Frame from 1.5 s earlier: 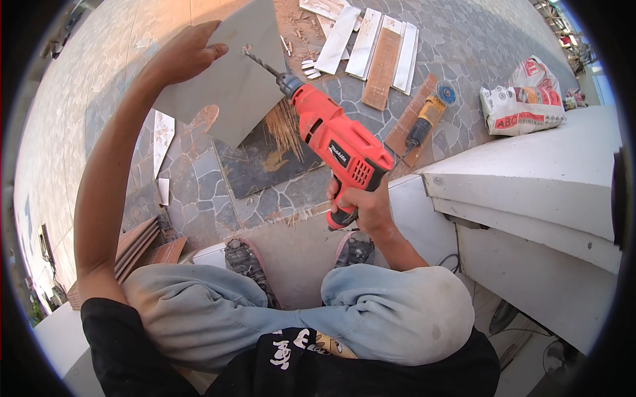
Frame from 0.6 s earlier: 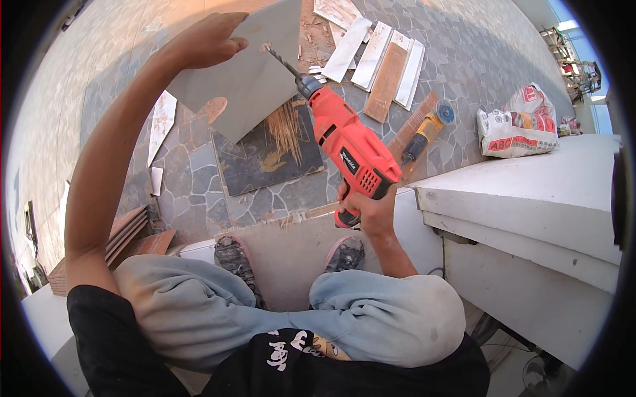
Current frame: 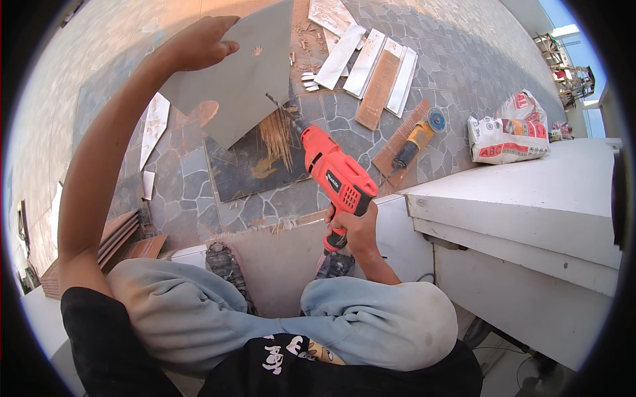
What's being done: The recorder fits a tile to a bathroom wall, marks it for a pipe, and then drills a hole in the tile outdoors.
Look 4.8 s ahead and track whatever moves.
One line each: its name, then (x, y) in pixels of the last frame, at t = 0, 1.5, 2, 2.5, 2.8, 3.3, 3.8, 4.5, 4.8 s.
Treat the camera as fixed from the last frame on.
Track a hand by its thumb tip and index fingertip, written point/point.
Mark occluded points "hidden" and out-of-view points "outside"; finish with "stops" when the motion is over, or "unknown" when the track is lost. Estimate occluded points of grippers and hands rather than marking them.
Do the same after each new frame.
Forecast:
red electric drill: (333, 171) (340, 150) stops
right hand: (336, 216)/(333, 201) (341, 201)/(338, 191) (340, 201)/(340, 187) (338, 202)/(337, 186) (340, 203)/(338, 182) stops

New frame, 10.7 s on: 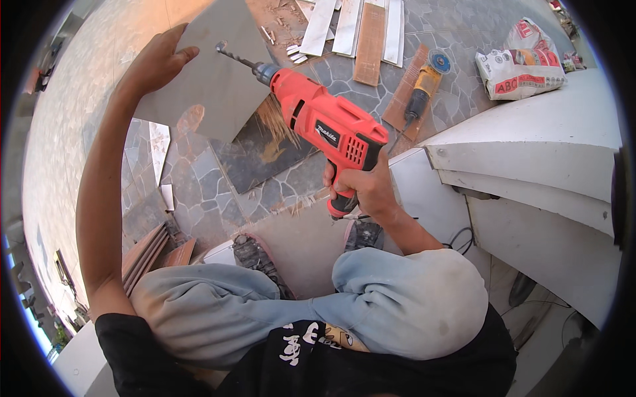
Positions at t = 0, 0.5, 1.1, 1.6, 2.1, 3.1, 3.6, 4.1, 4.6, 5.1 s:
right hand: (341, 177)/(331, 162) (339, 183)/(330, 166) (332, 188)/(323, 166) (333, 185)/(325, 158) (336, 184)/(325, 158) (331, 190)/(319, 158) (329, 187)/(323, 168) (341, 183)/(327, 157) (340, 184)/(329, 158) (334, 186)/(325, 161)

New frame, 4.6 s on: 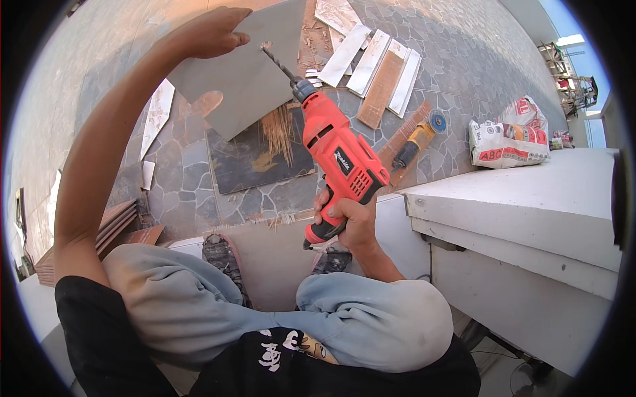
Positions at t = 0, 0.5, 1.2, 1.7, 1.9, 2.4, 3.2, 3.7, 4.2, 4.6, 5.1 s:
red electric drill: (341, 149) (338, 153) (337, 151) (348, 146) (350, 146) (353, 145) (355, 145) (348, 145) (356, 145) (351, 148) (347, 150)
right hand: (338, 208)/(334, 183) (331, 208)/(328, 185) (329, 207)/(326, 187) (343, 200)/(341, 171) (345, 201)/(342, 177) (347, 195)/(346, 182) (351, 193)/(350, 181) (347, 194)/(346, 183) (350, 195)/(347, 181) (346, 196)/(344, 184) (343, 200)/(341, 187)

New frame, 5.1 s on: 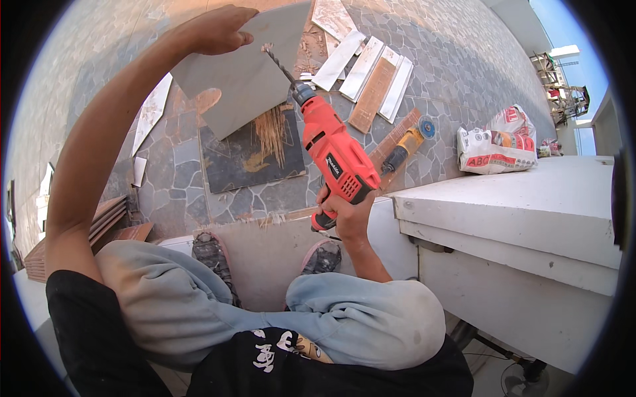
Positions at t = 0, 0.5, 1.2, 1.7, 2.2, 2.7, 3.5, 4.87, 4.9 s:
red electric drill: (336, 152) (333, 152) (344, 158) (329, 151) (328, 153) (325, 152) (330, 150) (346, 148) (349, 146)
right hand: (331, 200)/(329, 187) (327, 201)/(326, 186) (341, 209)/(334, 187) (324, 200)/(322, 193) (322, 201)/(320, 194) (320, 199)/(319, 184) (331, 193)/(330, 181) (341, 200)/(337, 176) (343, 200)/(339, 176)

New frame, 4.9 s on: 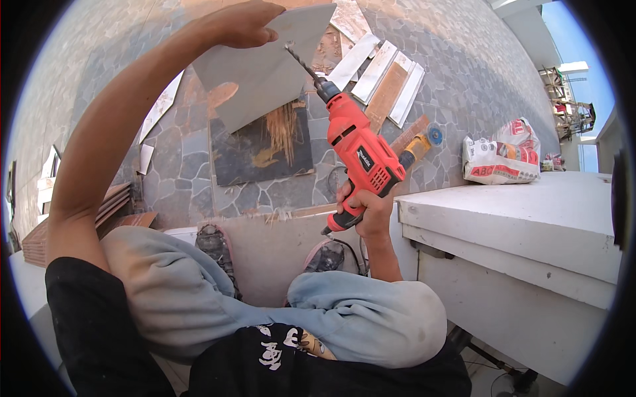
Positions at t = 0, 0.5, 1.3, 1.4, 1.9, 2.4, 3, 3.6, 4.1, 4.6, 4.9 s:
red electric drill: (362, 147) (359, 147) (355, 149) (354, 150) (352, 151) (348, 151) (352, 149) (352, 144) (352, 149) stops
right hand: (353, 199)/(350, 176) (348, 197)/(347, 179) (349, 196)/(348, 187) (346, 198)/(346, 186) (342, 200)/(341, 181) (338, 202)/(337, 180) (342, 198)/(341, 182) (351, 190)/(351, 179) (345, 195)/(346, 185) stops

